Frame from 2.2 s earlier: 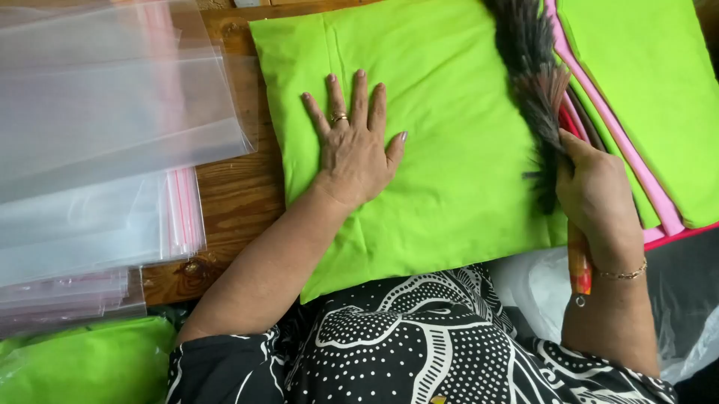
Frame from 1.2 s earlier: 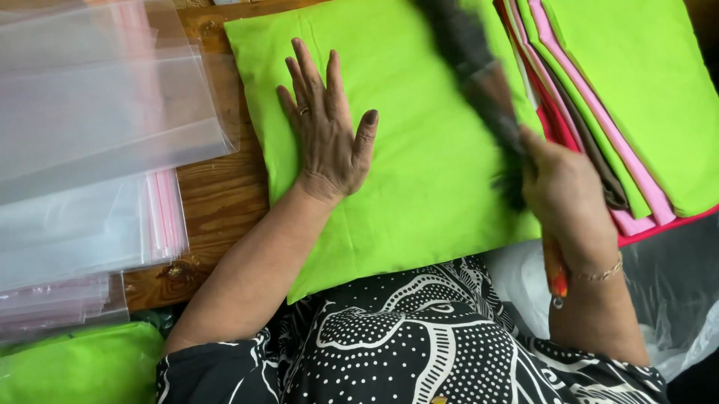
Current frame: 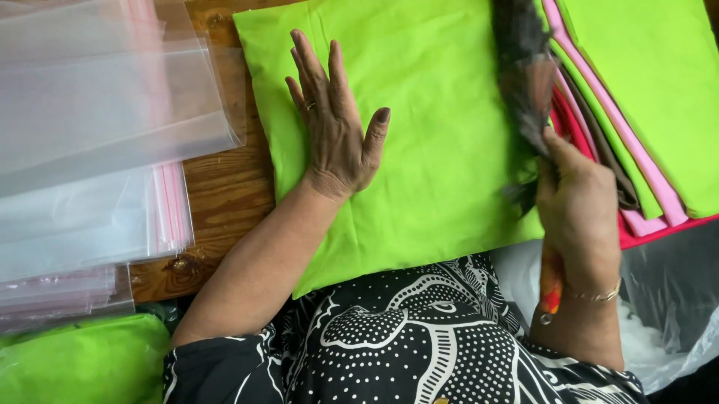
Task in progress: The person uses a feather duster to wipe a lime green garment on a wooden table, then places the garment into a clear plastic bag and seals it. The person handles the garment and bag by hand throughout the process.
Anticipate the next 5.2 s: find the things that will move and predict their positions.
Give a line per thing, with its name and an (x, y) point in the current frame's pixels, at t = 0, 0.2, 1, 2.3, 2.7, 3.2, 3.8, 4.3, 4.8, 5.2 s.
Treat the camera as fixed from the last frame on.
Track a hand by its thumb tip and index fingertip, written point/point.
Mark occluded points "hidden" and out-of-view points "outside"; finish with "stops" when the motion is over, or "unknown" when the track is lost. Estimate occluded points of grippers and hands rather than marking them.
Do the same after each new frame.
lime green cushion: (393, 135) (393, 135) (398, 126) (400, 130) (405, 133) (408, 133) (381, 136) (440, 130) (444, 94) (407, 124)
feather duster with orange handle: (537, 123) (399, 181) (539, 104) (428, 153) (475, 124) (561, 105) (504, 114) (463, 265) (625, 99) (556, 85)
left hand: (383, 112)/(332, 44) (378, 114)/(324, 42) (408, 117)/(376, 66) (411, 141)/(362, 143) (397, 122)/(370, 73) (412, 125)/(393, 97) (450, 150)/(432, 130) (429, 99)/(452, 87) (329, 100)/(325, 73) (296, 117)/(263, 27)
right hand: (544, 162)/(547, 127) (442, 230)/(421, 189) (552, 135)/(551, 108) (469, 208)/(455, 169) (492, 179)/(485, 143) (539, 142)/(565, 139) (491, 128)/(493, 130) (484, 148)/(487, 140) (574, 90)/(615, 75) (548, 111)/(569, 86)

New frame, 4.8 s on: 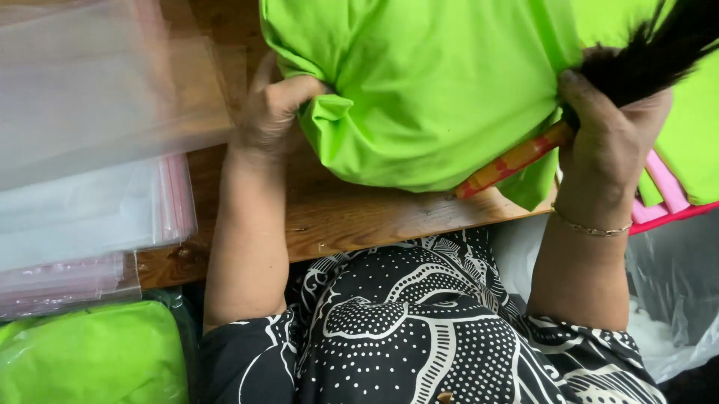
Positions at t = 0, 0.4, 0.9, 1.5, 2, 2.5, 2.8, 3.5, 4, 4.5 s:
lime green cushion: (433, 84) (399, 115) (391, 115) (399, 119) (405, 122) (397, 125) (399, 129) (403, 124) (393, 111) (397, 123)
feather duster with orange handle: (612, 84) (545, 74) (458, 110) (472, 102) (378, 143) (463, 101) (539, 84) (536, 33) (427, 53) (544, 91)
left hand: (321, 92)/(317, 66) (291, 110)/(258, 24) (396, 154)/(351, 108) (360, 93)/(327, 43) (403, 168)/(409, 109) (406, 136)/(388, 87) (386, 114)/(368, 80) (367, 93)/(362, 100) (406, 151)/(372, 114) (392, 146)/(370, 102)
right hand: (562, 77)/(601, 61) (538, 100)/(559, 74) (498, 157)/(486, 121) (515, 155)/(499, 113) (445, 184)/(411, 145) (494, 154)/(489, 116) (551, 124)/(548, 102) (559, 69)/(549, 15) (449, 89)/(445, 52) (568, 125)/(563, 95)

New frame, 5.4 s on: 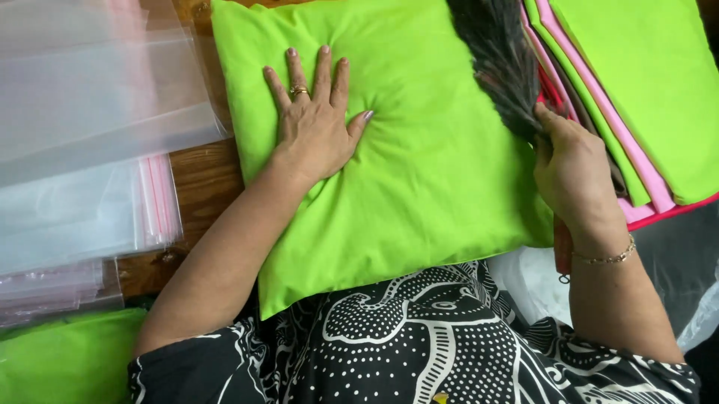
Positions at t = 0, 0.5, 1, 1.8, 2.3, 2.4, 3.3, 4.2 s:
lime green cushion: (388, 146) (384, 143) (386, 134) (374, 127) (377, 129) (376, 127) (403, 123) (385, 133)
feather duster with orange handle: (519, 101) (516, 100) (536, 72) (535, 92) (463, 107) (516, 95) (554, 36) (549, 78)
left hand: (371, 110)/(344, 57) (370, 108)/(337, 53) (329, 62)/(325, 65) (387, 128)/(369, 66) (384, 125)/(359, 76) (383, 119)/(359, 67) (390, 132)/(376, 133) (369, 108)/(344, 62)
right hand: (541, 141)/(533, 107) (536, 155)/(534, 120) (518, 116)/(539, 69) (556, 134)/(548, 113) (515, 156)/(502, 129) (543, 130)/(540, 101) (534, 59)/(550, 14) (561, 106)/(564, 81)

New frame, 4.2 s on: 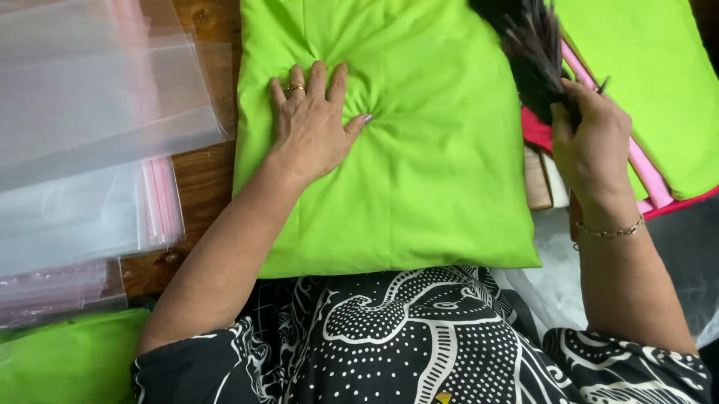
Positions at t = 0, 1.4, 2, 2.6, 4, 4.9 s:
lime green cushion: (382, 135) (379, 151) stops
feather duster with orange handle: (545, 79) (408, 134) (477, 105) (473, 98) (396, 151) (535, 101)
left hand: (367, 111)/(341, 66) (375, 106)/(352, 89) (370, 87)/(321, 20) (345, 89)/(291, 14) (353, 91)/(301, 16) (397, 94)/(368, 39)
right hand: (557, 105)/(560, 81) (486, 186)/(463, 139) (521, 180)/(502, 129) (503, 166)/(492, 123) (462, 207)/(437, 159) (538, 148)/(543, 115)

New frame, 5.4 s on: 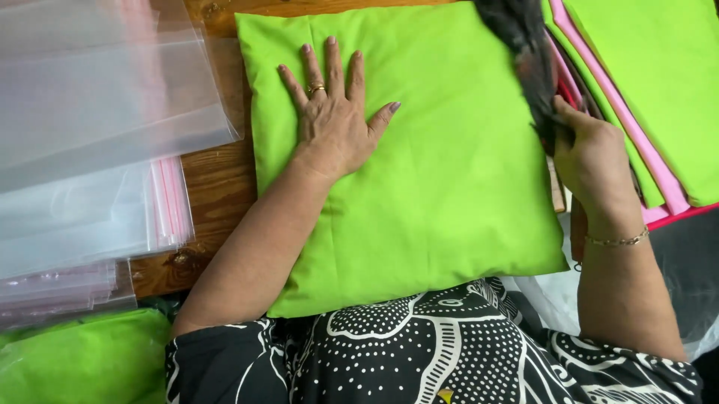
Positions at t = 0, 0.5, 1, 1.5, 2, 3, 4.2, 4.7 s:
lime green cushion: (404, 157) (399, 158) (407, 125) (408, 120) (406, 119) (413, 154) stops
feather duster with orange handle: (539, 90) (535, 96) (537, 64) (525, 94) (491, 92) (436, 121) (390, 175) (524, 100)
left hand: (395, 103)/(357, 51) (325, 96)/(333, 91) (341, 47)/outside (403, 115)/(366, 56) (386, 113)/(375, 76) (390, 118)/(349, 113) (359, 129)/(313, 24) (371, 115)/(328, 26)
right hand: (560, 134)/(553, 102) (518, 153)/(538, 113) (531, 122)/(532, 90) (552, 128)/(546, 105) (532, 128)/(520, 105) (485, 172)/(471, 134) (456, 226)/(427, 181) (538, 148)/(533, 117)

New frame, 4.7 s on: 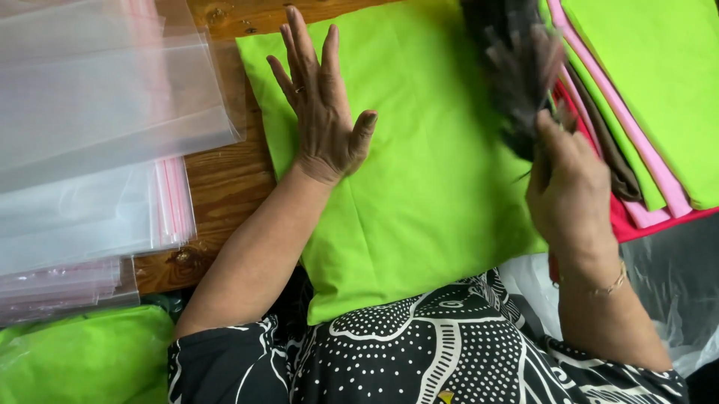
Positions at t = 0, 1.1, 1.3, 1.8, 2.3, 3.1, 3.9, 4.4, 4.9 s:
lime green cushion: (410, 151) (410, 151) (414, 162) (424, 154) (420, 154) (410, 156) (430, 131) (449, 130) (418, 139)
feather duster with orange handle: (526, 101) (527, 96) (504, 99) (568, 82) (568, 77) (582, 243) stops
left hand: (372, 116)/(330, 28) (394, 105)/(357, 43) (397, 110)/(361, 58) (391, 106)/(351, 55) (385, 106)/(354, 60) (361, 109)/(356, 104) (396, 96)/(383, 96) (381, 125)/(374, 88) (320, 123)/(326, 112)
right hand: (540, 149)/(535, 118) (554, 131)/(548, 103) (528, 153)/(526, 122) (580, 121)/(578, 92) (584, 123)/(550, 92) (530, 96)/(525, 84) unknown

